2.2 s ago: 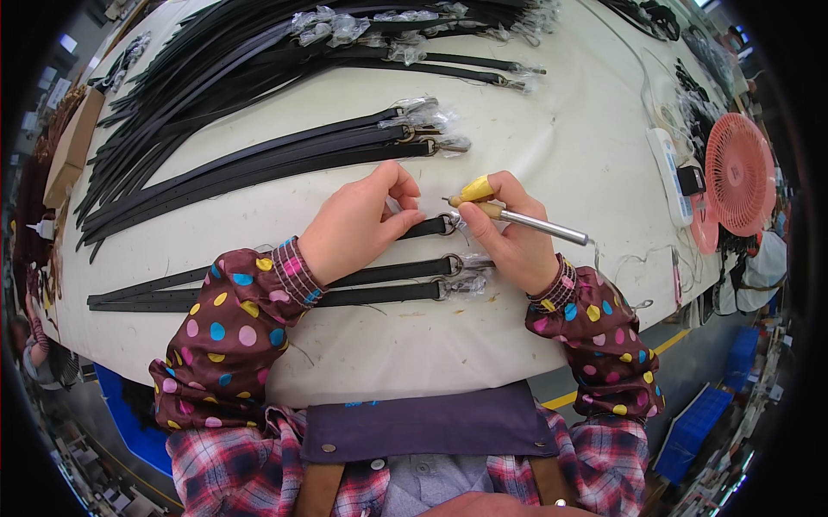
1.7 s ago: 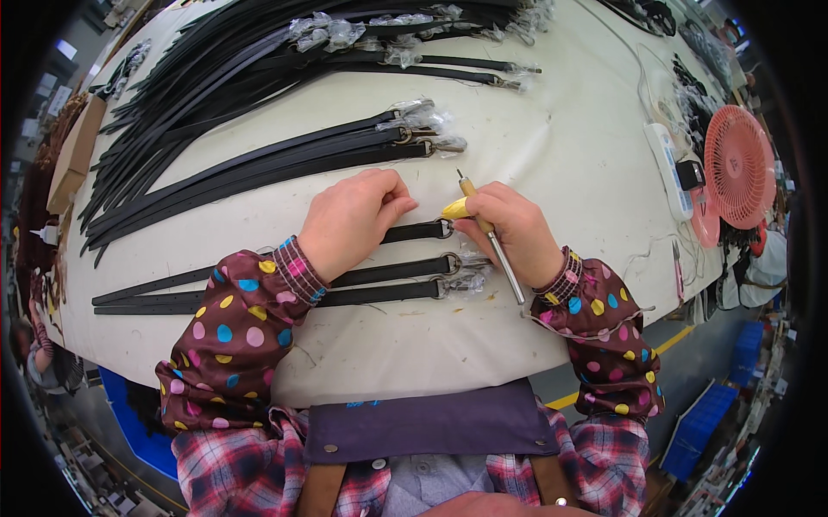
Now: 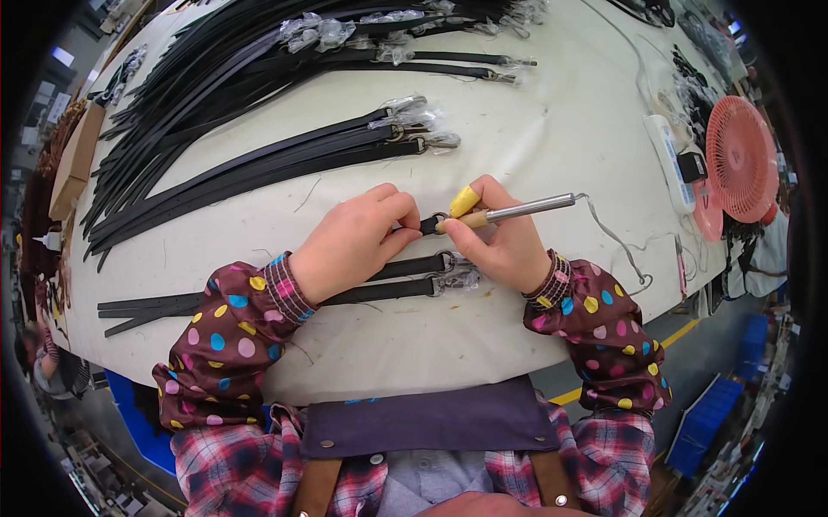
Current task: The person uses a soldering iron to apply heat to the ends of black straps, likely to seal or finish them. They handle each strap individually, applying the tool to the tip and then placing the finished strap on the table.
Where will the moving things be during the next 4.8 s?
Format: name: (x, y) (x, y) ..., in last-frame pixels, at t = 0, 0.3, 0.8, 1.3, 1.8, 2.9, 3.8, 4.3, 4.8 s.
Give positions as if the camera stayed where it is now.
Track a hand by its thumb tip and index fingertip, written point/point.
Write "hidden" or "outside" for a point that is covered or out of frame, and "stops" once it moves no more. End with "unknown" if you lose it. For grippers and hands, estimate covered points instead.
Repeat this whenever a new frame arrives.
soldering iron: (507, 213) (503, 213) (501, 214) (502, 215) (508, 212) (504, 210) (509, 209) (541, 199) (537, 194)
black strap with metal clasp: (427, 226) (424, 227) (424, 227) (424, 227) (421, 229) (419, 233) (417, 234) (401, 255) (401, 255)
right hand: (446, 226)/(458, 211) (443, 228)/(456, 213) (440, 230)/(457, 214) (441, 229)/(458, 216) (445, 225)/(461, 212) (444, 219)/(460, 209) (449, 217)/(462, 206) (476, 193)/(493, 185) (482, 184)/(487, 173)

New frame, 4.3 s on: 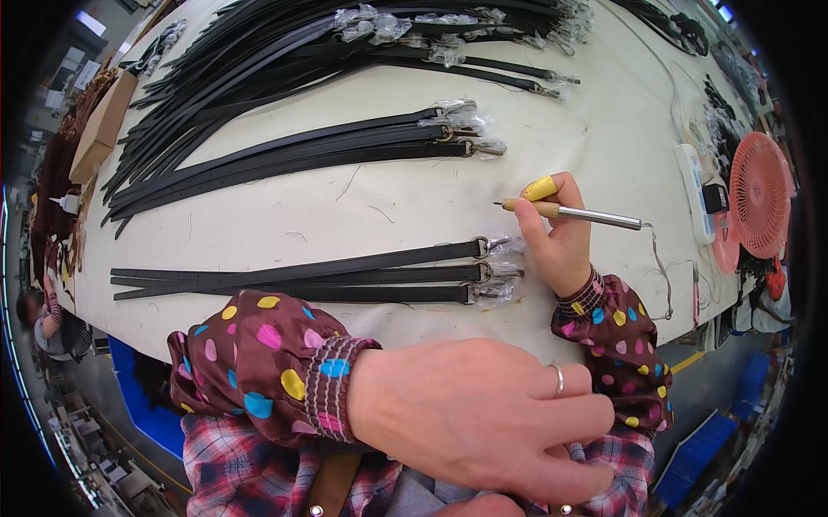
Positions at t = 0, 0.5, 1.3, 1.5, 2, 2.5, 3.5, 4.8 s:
soldering iron: (572, 213) (569, 209) (513, 223) (525, 221) (523, 207) (520, 209) (524, 208) (530, 207)
black strap with metal clasp: (422, 151) (422, 151) (440, 220) (432, 214) (444, 220) stops
left hand: (552, 444)/(599, 462) (449, 251)/(472, 229) (435, 232)/(435, 207) (446, 227)/(443, 208) (440, 209)/(427, 210) (440, 208)/(428, 208) (439, 203)/(428, 204) (427, 217)/(412, 196)
right hand: (512, 203)/(528, 196) (518, 194)/(523, 184) (491, 211)/(482, 192) (494, 201)/(485, 178) (462, 213)/(480, 206) (462, 217)/(479, 208) (464, 212)/(481, 203) (470, 203)/(485, 191)

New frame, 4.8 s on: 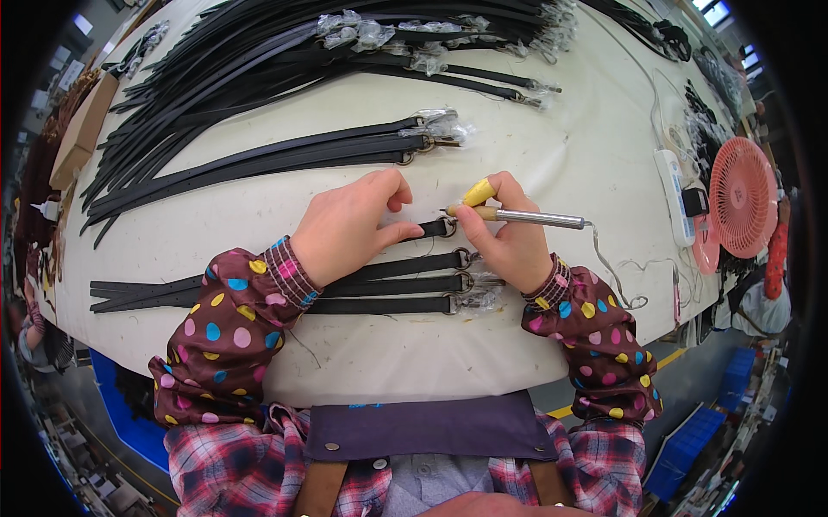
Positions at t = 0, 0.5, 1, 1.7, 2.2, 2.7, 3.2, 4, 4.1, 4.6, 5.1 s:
soldering iron: (516, 216) (536, 218) (524, 220) (518, 233) (513, 234) (511, 234) (516, 230) (511, 229) (511, 229) (507, 245) (499, 246)
black strap with metal clasp: (428, 229) (429, 224) (412, 202) (440, 236) (439, 236) (439, 235) (432, 239) (431, 240) (430, 240) (427, 238) (423, 235)
left hand: (412, 225)/(398, 204) (414, 249)/(407, 231) (398, 219)/(394, 195) (423, 238)/(419, 228) (423, 236)/(416, 225) (423, 234)/(417, 223) (427, 228)/(422, 219) (426, 222)/(421, 216) (426, 221)/(421, 215) (427, 246)/(415, 222) (424, 214)/(409, 197)
right hand: (457, 211)/(472, 199) (474, 217)/(489, 205) (461, 216)/(478, 205) (458, 238)/(474, 226) (456, 238)/(472, 226) (455, 240)/(471, 228) (456, 230)/(472, 220) (451, 230)/(471, 219) (451, 229)/(469, 219) (467, 225)/(469, 209) (465, 240)/(466, 217)

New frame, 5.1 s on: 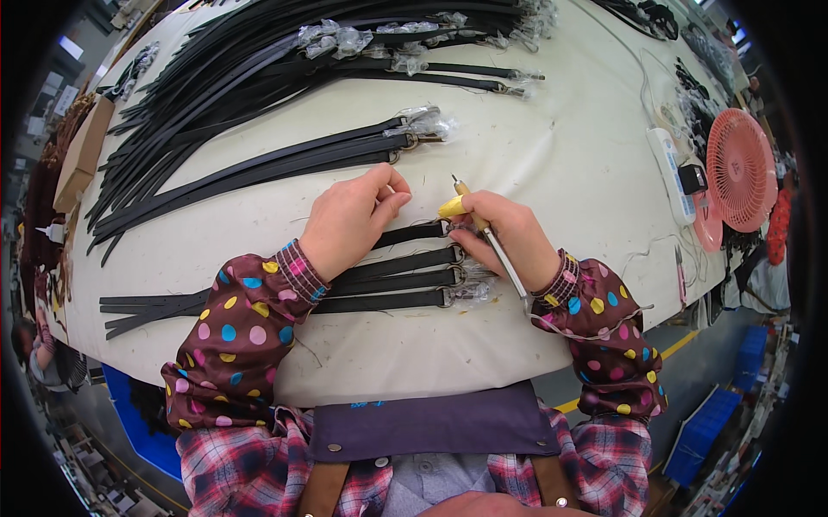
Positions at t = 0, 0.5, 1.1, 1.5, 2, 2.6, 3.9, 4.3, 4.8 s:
soldering iron: (490, 238) (501, 214) (493, 218) (499, 244) (497, 213) (490, 220) (500, 219) stops
black strap with metal clasp: (413, 233) (426, 219) (423, 226) (410, 263) stops
black strap with metal clasp: (356, 160) (356, 160) (356, 160) (362, 161) (410, 215) (420, 226) stops
left hand: (413, 212)/(398, 197) (410, 228)/(419, 210) (419, 218)/(408, 230) (356, 171)/(354, 148) (391, 231)/(379, 222) (421, 238)/(418, 211) (416, 216)/(403, 215) stops
right hand: (456, 235)/(455, 212) (453, 208)/(454, 189) (452, 206)/(456, 193) (456, 237)/(455, 230) (464, 205)/(465, 178) (460, 205)/(456, 183) (440, 231)/(457, 218) stops

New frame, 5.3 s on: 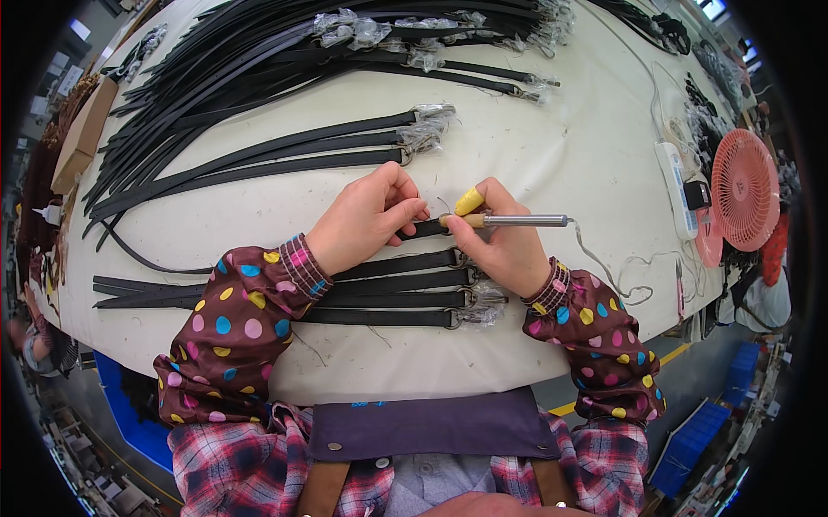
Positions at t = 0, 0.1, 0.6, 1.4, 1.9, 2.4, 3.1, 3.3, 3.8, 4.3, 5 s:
left hand: (421, 203)/(410, 204) (422, 202)/(411, 204) (413, 234)/(402, 214) (424, 241)/(417, 230) (425, 233)/(415, 222) (425, 232)/(415, 220) (428, 216)/(416, 212) (426, 213)/(415, 208) (426, 213)/(413, 208) (423, 211)/(412, 204) (422, 233)/(418, 203)

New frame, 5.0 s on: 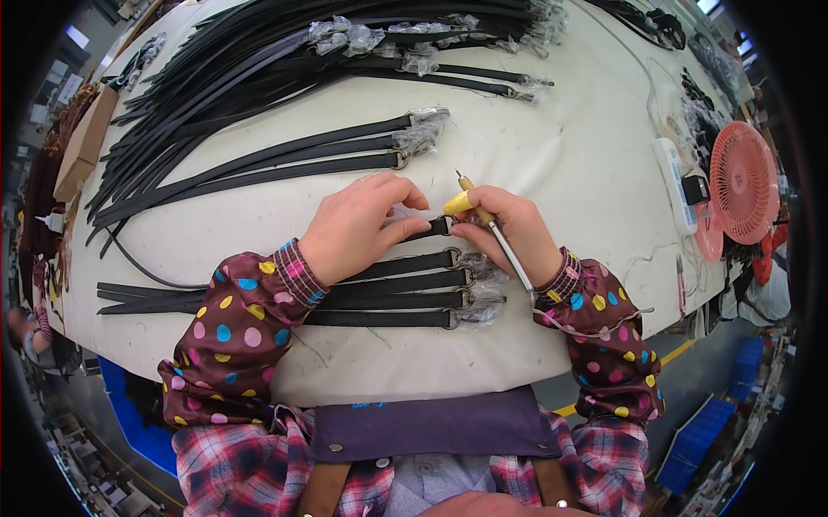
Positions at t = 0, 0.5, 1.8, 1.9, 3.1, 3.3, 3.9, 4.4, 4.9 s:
soldering iron: (497, 231) (496, 224) (494, 251) (495, 247) (491, 218) (512, 222) (506, 218) stops
black strap with metal clasp: (435, 226) (427, 231) (408, 277) stops
black strap with metal clasp: (360, 163) (360, 163) (360, 163) (360, 163) (426, 225) stops
left hand: (418, 236)/(414, 206) (415, 234)/(417, 231) (407, 254)/(409, 240) (402, 238)/(403, 221) (426, 237)/(424, 218) (424, 233)/(422, 218) (421, 219)/(411, 217) stops
right hand: (456, 229)/(457, 207) (454, 214)/(455, 199) (461, 243)/(459, 230) (463, 237)/(461, 225) (463, 207)/(458, 185) (473, 198)/(470, 179) (447, 230)/(464, 215) stops

